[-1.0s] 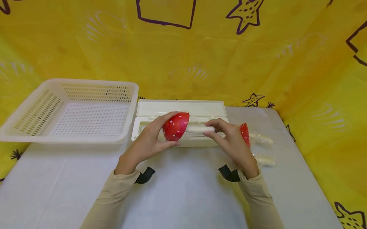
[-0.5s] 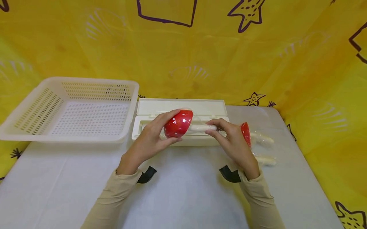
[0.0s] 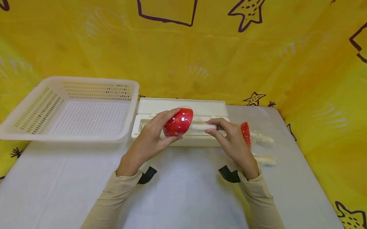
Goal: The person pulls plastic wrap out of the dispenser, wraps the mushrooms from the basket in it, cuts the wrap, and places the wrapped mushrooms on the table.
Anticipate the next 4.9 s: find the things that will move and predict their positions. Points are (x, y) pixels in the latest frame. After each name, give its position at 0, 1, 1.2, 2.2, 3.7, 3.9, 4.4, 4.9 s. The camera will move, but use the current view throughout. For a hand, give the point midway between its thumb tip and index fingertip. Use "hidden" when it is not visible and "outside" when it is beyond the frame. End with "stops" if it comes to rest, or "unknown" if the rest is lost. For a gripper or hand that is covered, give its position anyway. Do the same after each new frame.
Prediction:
red-capped toy mushroom with white stem: (184, 123) (185, 122) (186, 122) (184, 149) (185, 158) (185, 158) (185, 158) (189, 160)
clear plastic wrap sheet: (194, 122) (195, 123) (197, 123) (195, 147) (195, 154) (196, 153) (196, 154) (205, 153)
left hand: (179, 125) (178, 126) (178, 126) (178, 150) (169, 156) (169, 155) (167, 158) (168, 153)
right hand: (205, 129) (208, 128) (209, 128) (205, 157) (198, 162) (198, 164) (208, 150) (220, 133)

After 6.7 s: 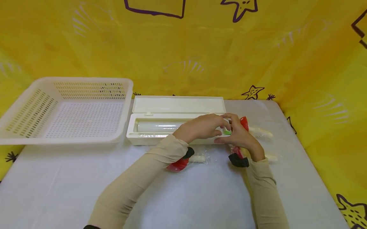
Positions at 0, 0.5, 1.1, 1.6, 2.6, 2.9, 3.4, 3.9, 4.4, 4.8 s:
green sliding cutter tab: (227, 132) (228, 133) (222, 132) (218, 132) hidden hidden hidden (149, 133) (140, 134) (139, 133)
left hand: (224, 134) (228, 133) (220, 135) (214, 135) (184, 135) (172, 136) (154, 137) (145, 136) (136, 136) (134, 135)

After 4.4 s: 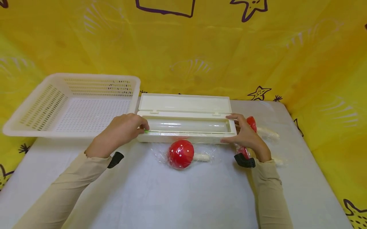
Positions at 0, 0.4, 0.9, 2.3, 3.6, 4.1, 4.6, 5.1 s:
red-capped toy mushroom with white stem: (185, 155) (185, 155) (185, 155) (185, 155) (185, 155) (185, 155) (179, 156) (177, 157)
green sliding cutter tab: (146, 131) (145, 130) (145, 131) hidden (137, 129) stops
clear plastic wrap sheet: (195, 151) (195, 151) (195, 151) (192, 145) (190, 158) (188, 162) (190, 157) (190, 159)
left hand: (142, 133) (141, 132) (141, 133) (153, 135) (158, 170) (159, 169) (174, 146) (181, 152)
right hand: (224, 128) (224, 128) (223, 128) (217, 137) (205, 171) (194, 179) (192, 149) (187, 154)

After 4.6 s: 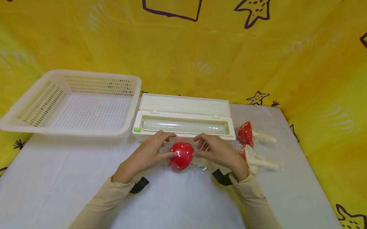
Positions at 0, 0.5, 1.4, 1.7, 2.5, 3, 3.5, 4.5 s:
left hand: (174, 147) (180, 153) (174, 160) (172, 163) (173, 152) (178, 150) (178, 155) unknown
right hand: (192, 151) (186, 156) (185, 167) (182, 160) (195, 159) (196, 161) (199, 164) unknown

